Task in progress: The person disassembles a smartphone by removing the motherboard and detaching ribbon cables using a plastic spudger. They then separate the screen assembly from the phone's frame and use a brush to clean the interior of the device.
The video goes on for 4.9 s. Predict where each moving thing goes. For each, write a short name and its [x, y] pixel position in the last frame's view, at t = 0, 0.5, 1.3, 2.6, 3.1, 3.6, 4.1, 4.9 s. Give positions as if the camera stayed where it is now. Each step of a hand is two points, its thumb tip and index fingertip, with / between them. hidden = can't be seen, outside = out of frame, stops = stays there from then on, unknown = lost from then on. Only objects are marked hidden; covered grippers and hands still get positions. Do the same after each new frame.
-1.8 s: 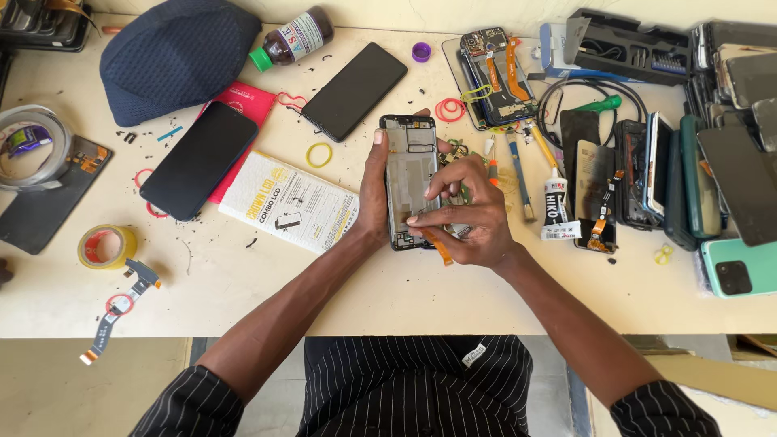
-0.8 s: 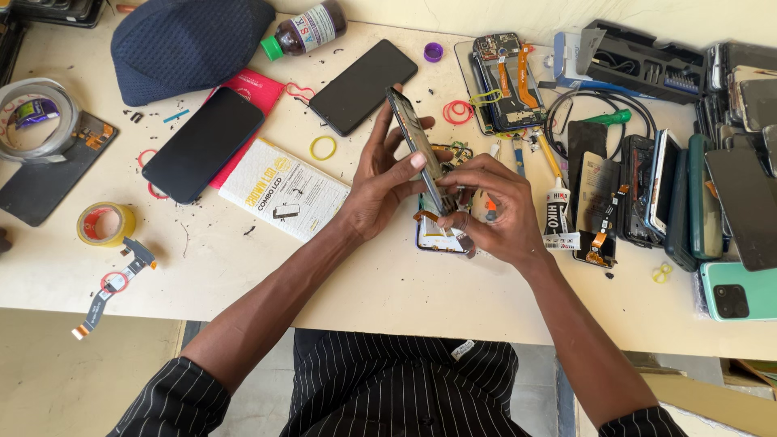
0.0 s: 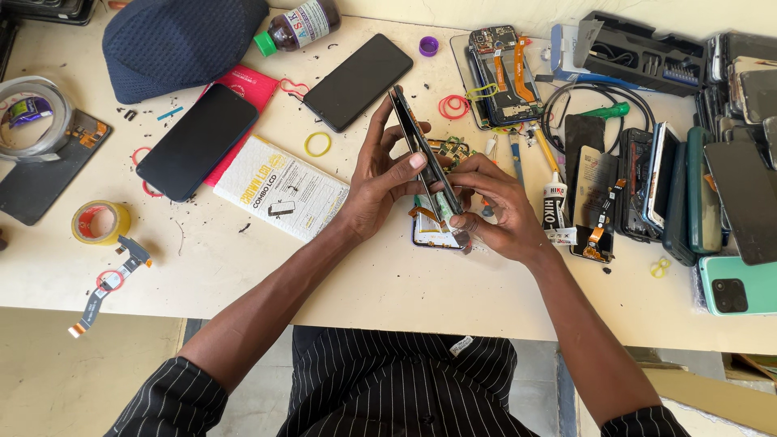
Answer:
grey metal phone mid-frame: [427, 154] [429, 155] [448, 156] [480, 142] [480, 143] [477, 145] [458, 151] [430, 137]
gold-backed phone screen with orange ribbon cable: [418, 161] [417, 162] [423, 165] [390, 166] [389, 166] [385, 165] [384, 162] [382, 216]
left hand: [421, 158]/[391, 93] [423, 160]/[396, 90] [429, 173]/[410, 88] [366, 123]/[405, 100] [372, 128]/[401, 97] [366, 121]/[397, 96] [375, 129]/[372, 96] [385, 121]/[406, 105]
right hand: [448, 226]/[443, 186] [458, 220]/[460, 172] [463, 198]/[463, 140] [531, 143]/[463, 137] [530, 146]/[464, 138] [525, 148]/[468, 139] [502, 167]/[455, 132] [468, 157]/[446, 130]

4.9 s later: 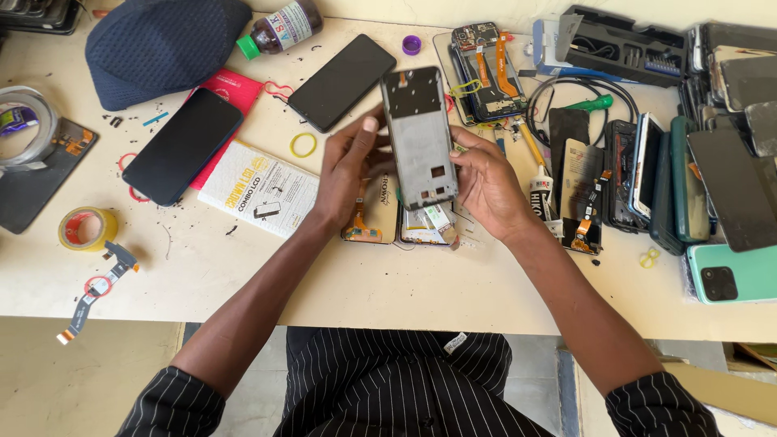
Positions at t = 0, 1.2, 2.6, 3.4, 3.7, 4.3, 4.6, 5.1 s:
grey metal phone mid-frame: [419, 137] [426, 184] [420, 199] [441, 199] [441, 197] [431, 197] stops
left hand: [372, 122]/[394, 106] [391, 148]/[409, 136] [391, 141]/[386, 140] [397, 162]/[395, 153] [398, 167]/[395, 154] [397, 154]/[394, 146] [395, 162]/[391, 156] [395, 170]/[387, 158]
right hand: [457, 156]/[434, 130] [457, 171]/[444, 180] [447, 194]/[437, 207] [450, 186]/[470, 205] [451, 183]/[474, 203] [442, 189]/[462, 206] [438, 194]/[457, 210] [437, 196]/[453, 211]

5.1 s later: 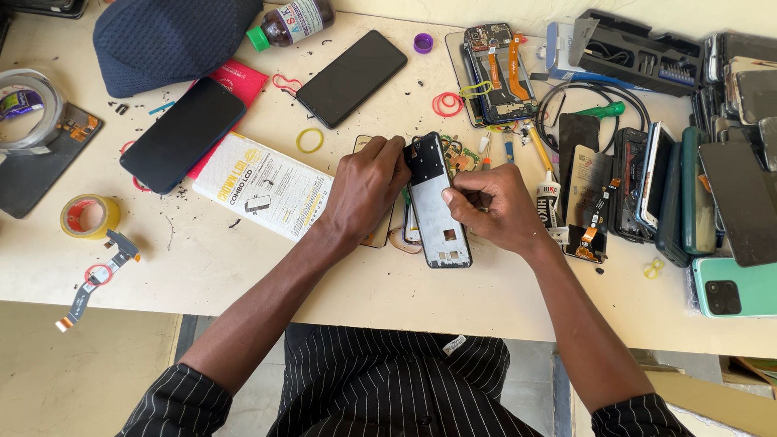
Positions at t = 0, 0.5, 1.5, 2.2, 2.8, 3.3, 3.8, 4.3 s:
grey metal phone mid-frame: [437, 202] [441, 204] [456, 174] [467, 166] [463, 168] [495, 132] [409, 140] [388, 135]
gold-backed phone screen with orange ribbon cable: [378, 227] [378, 227] [378, 227] [370, 200] [360, 204] [309, 228] stops
left hand: [405, 169]/[397, 157] [406, 172]/[405, 146] [353, 120]/[369, 114] [384, 189]/[368, 149] [387, 186]/[356, 147] [345, 148]/[350, 120] [393, 131]/[398, 102] [371, 125]/[376, 100]
right hand: [447, 197]/[462, 213] [449, 201]/[474, 216] [488, 158]/[471, 170] [502, 153]/[488, 166] [497, 154]/[480, 160] [531, 129]/[503, 140] [474, 183]/[470, 176] [439, 220]/[443, 196]

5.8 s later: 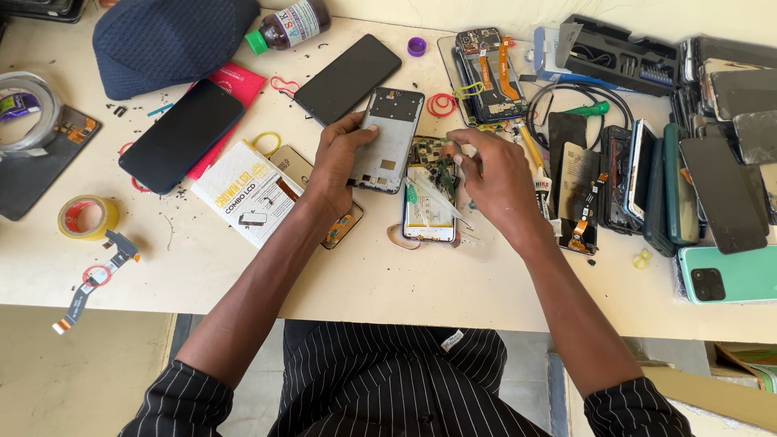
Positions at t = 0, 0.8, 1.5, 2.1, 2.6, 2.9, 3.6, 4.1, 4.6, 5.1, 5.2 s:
grey metal phone mid-frame: [386, 140] [375, 125] [316, 98] [317, 96] [321, 99] [326, 104] [327, 108] [333, 110] [331, 110] [415, 156] [429, 178]
opened phone body with motherboard and battery: [431, 188] [431, 188] [395, 160] [384, 150] [370, 141] stops
small white SIM tray: hidden hidden hidden hidden hidden hidden [422, 194] [419, 189] [385, 136] hidden hidden
small glue tube with orange cap: [475, 196] [475, 196] [475, 196] [475, 196] [475, 196] [475, 196] [475, 196] [475, 196] [475, 196] [482, 185] [496, 202]
left hand: [374, 128]/[382, 118] [360, 117]/[365, 101] [299, 97]/[293, 79] [299, 97]/[289, 79] [303, 99]/[293, 83] [309, 103]/[302, 89] [310, 108]/[304, 94] [317, 109]/[310, 94] [316, 107]/[310, 93] [403, 139]/[402, 108] [417, 158]/[421, 126]
right hand: [463, 162]/[454, 138] [431, 180]/[456, 132] [376, 193]/[413, 120] [419, 192]/[405, 117] [398, 206]/[404, 175] [406, 242]/[405, 231] [395, 138]/[378, 114] [424, 210]/[410, 178] [385, 119]/[387, 98] [467, 201]/[469, 183] [484, 196]/[481, 182]

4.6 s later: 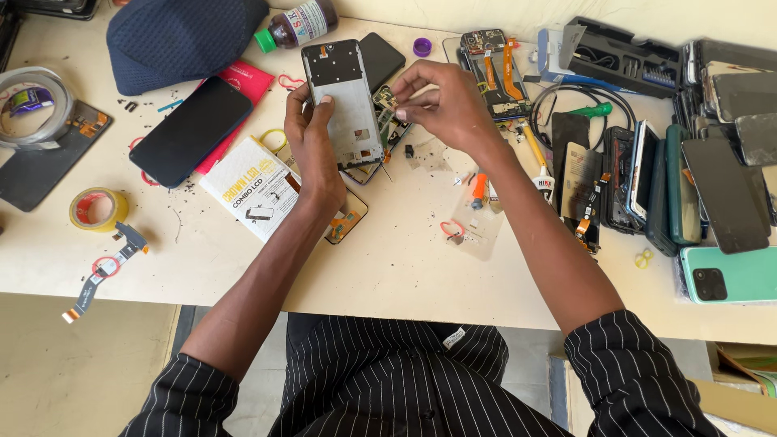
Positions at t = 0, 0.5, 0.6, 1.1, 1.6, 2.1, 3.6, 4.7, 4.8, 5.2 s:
grey metal phone mid-frame: [342, 104] [432, 150] [448, 173] [444, 157] [456, 198] [472, 218] [445, 265] [422, 271] stops
blue-handled cleaning brush: [515, 160] [515, 160] [515, 160] [515, 160] [515, 160] [515, 160] [515, 160] [515, 160] [515, 160] [555, 203]
small white SIM tray: [396, 130] hidden hidden hidden hidden [382, 159] stops
small glue tube with orange cap: [480, 189] [496, 177] [511, 195] [535, 186] [540, 186] [546, 187] stops
left hand: [328, 101]/[323, 87] [414, 133]/[413, 103] [427, 152]/[431, 121] [409, 133]/[414, 105] [433, 170]/[444, 156] [442, 199]/[445, 176] [379, 249]/[402, 191] [365, 236]/[367, 191] [381, 227]/[378, 188] [468, 219]/[480, 194]
right hand: [396, 114]/[399, 93] [475, 196]/[477, 179] [492, 192]/[489, 178] [482, 193]/[483, 176] [504, 181]/[504, 176] [471, 190]/[469, 181] [531, 164]/[530, 144] [529, 153]/[529, 139] [535, 152]/[531, 137] [534, 156]/[533, 148]

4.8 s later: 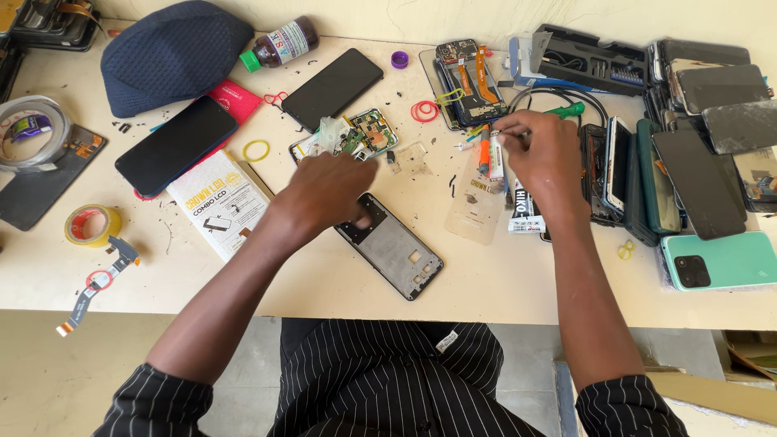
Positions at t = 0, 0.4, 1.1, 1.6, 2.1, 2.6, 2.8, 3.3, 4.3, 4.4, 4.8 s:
grey metal phone mid-frame: [388, 246] [388, 246] [388, 246] [388, 246] [388, 246] [402, 225] [405, 220] [401, 207] stops
blue-handled cleaning brush: [505, 170] [503, 165] [504, 166] [512, 136] [511, 119] [447, 156] [454, 160] [483, 148] [481, 151] [478, 152] [471, 156]
left hand: [363, 220]/[359, 183] [446, 207]/[455, 182] [446, 213]/[454, 191] [449, 207]/[457, 181] [439, 234]/[443, 204] [400, 263]/[429, 217] [412, 257]/[431, 204] [426, 235]/[422, 180] [389, 176]/[406, 165] [388, 177]/[405, 164] [423, 171]/[424, 138]
right hand: [505, 141]/[501, 127] [506, 145]/[504, 138] [491, 146]/[503, 142] [513, 105]/[501, 112] [510, 101]/[518, 82] [452, 135]/[439, 141] [455, 163]/[449, 150] [473, 143]/[449, 141] [476, 148]/[451, 149] [474, 148]/[450, 149] [467, 155]/[443, 155]

